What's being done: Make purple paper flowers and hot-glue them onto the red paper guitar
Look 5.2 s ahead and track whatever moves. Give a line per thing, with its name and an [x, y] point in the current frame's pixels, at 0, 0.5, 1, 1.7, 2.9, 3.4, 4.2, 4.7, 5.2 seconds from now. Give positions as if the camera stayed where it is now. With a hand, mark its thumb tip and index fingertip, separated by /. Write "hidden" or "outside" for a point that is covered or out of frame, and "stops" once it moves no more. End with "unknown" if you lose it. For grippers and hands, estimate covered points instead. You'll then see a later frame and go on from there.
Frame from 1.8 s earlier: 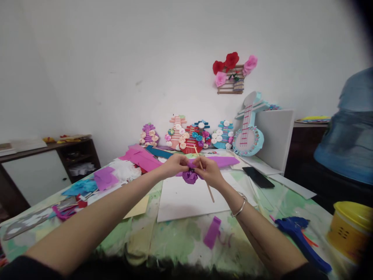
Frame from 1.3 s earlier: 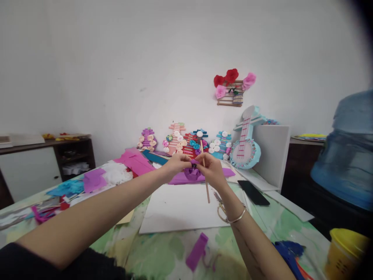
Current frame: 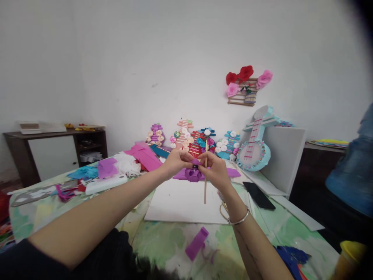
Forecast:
thin wooden stick: [206, 173] [208, 162] [210, 162] [210, 162] [213, 163] stops
right hand: [200, 166]/[198, 161] [211, 164]/[204, 161] [211, 164]/[202, 164] [208, 162]/[202, 163] [207, 164]/[202, 166] [207, 161]/[209, 171] [203, 163]/[205, 169] [200, 163]/[204, 167] [200, 163]/[202, 162]

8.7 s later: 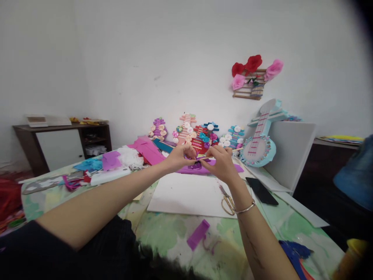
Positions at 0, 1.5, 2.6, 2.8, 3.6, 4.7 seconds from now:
left hand: [197, 163]/[195, 158] [194, 163]/[196, 157] [197, 152]/[197, 151] [197, 155]/[197, 152] [199, 153]/[195, 149] [200, 156]/[196, 150]
right hand: [202, 160]/[208, 159] [203, 159]/[200, 160] [204, 159]/[200, 159] [202, 160]/[199, 160] [201, 159]/[199, 159] [206, 154]/[201, 157]

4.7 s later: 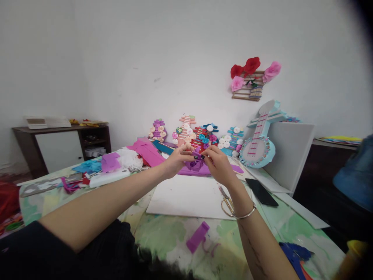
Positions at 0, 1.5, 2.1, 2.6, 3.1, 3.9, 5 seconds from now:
thin wooden stick: [212, 158] [214, 161] [214, 161] [214, 161] [214, 161] [215, 161] [222, 161]
left hand: [199, 158]/[195, 151] [199, 161]/[198, 155] [197, 161]/[194, 157] [196, 161]/[192, 158] [198, 163]/[195, 160] [200, 161]/[197, 160] [200, 162]/[200, 162]

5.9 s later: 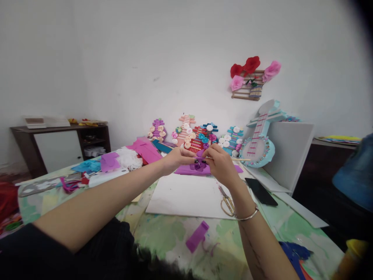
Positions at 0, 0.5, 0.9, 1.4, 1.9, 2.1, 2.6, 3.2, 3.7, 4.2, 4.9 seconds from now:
purple crepe paper flower: [199, 164] [198, 163] [197, 163] [197, 163] [195, 162] [193, 164] [193, 163] [192, 164] [193, 162] [193, 161] [194, 172]
thin wooden stick: [223, 159] [223, 159] [222, 160] [222, 160] [222, 161] [221, 161] [218, 160] [216, 160] [216, 160] [215, 160] [208, 161]
left hand: [200, 162]/[200, 161] [198, 161]/[199, 161] [197, 161]/[198, 161] [198, 162]/[197, 160] [198, 153]/[196, 151] [198, 154]/[198, 154] [197, 154]/[197, 155] [197, 156]/[197, 154] [199, 158]/[200, 154] [200, 158]/[198, 156] [200, 175]/[202, 172]
right hand: [209, 158]/[203, 159] [207, 158]/[200, 159] [205, 159]/[199, 160] [203, 160]/[203, 161] [203, 160]/[202, 161] [203, 162]/[203, 163] [203, 160]/[203, 162] [201, 161]/[202, 163] [203, 160]/[203, 161] [204, 158]/[202, 160] [198, 163]/[196, 160]

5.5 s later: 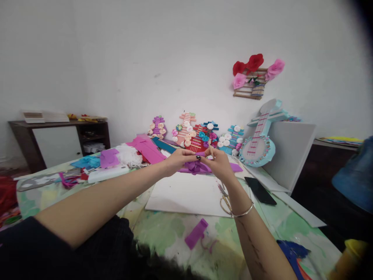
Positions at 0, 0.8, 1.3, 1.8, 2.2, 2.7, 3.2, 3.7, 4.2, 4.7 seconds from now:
thin wooden stick: [214, 162] [215, 163] [213, 159] [214, 158] [214, 157] [218, 158] [219, 158] [219, 159] [220, 157] [219, 153]
left hand: [203, 158]/[201, 160] [201, 164]/[200, 165] [200, 162]/[198, 158] [197, 163]/[201, 158] [196, 163]/[201, 157] [200, 155]/[200, 158] [200, 154]/[198, 159] [199, 159]/[201, 156] [199, 157]/[201, 154] [194, 162]/[198, 157]
right hand: [200, 157]/[204, 160] [199, 158]/[203, 159] [199, 156]/[199, 156] [204, 157]/[196, 153] [205, 155]/[196, 154] [204, 155]/[197, 153] [203, 154]/[206, 160] stops

